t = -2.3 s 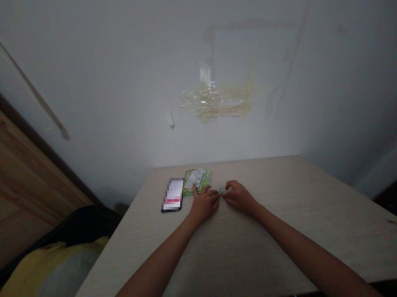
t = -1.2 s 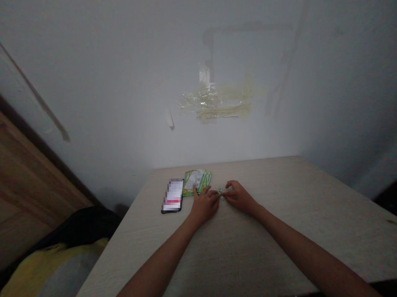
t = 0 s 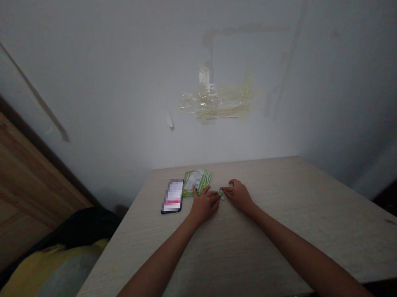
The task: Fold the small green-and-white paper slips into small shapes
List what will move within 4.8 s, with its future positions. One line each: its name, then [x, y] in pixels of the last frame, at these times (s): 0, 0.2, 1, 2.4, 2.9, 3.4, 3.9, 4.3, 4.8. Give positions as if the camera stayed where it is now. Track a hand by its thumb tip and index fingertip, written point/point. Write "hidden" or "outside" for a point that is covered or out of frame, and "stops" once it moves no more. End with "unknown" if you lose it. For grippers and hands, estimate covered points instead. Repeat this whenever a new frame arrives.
right hand: [224, 191]/[221, 188] [226, 191]/[222, 187] [226, 196]/[222, 195] [227, 200]/[224, 202] [228, 202]/[224, 203] [225, 196]/[223, 190] [225, 197]/[222, 192] stops

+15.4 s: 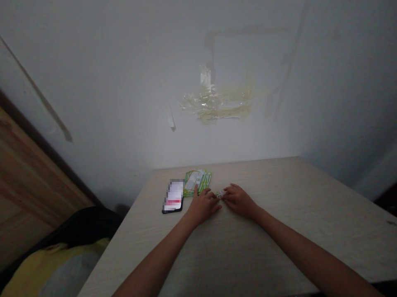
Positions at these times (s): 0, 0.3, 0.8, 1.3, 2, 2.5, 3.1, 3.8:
right hand: [227, 201]/[222, 201] [226, 202]/[221, 201] [225, 201]/[220, 200] [223, 199]/[220, 200] [223, 199]/[220, 198] [224, 199]/[220, 199] [223, 199]/[221, 199] [224, 196]/[222, 189]

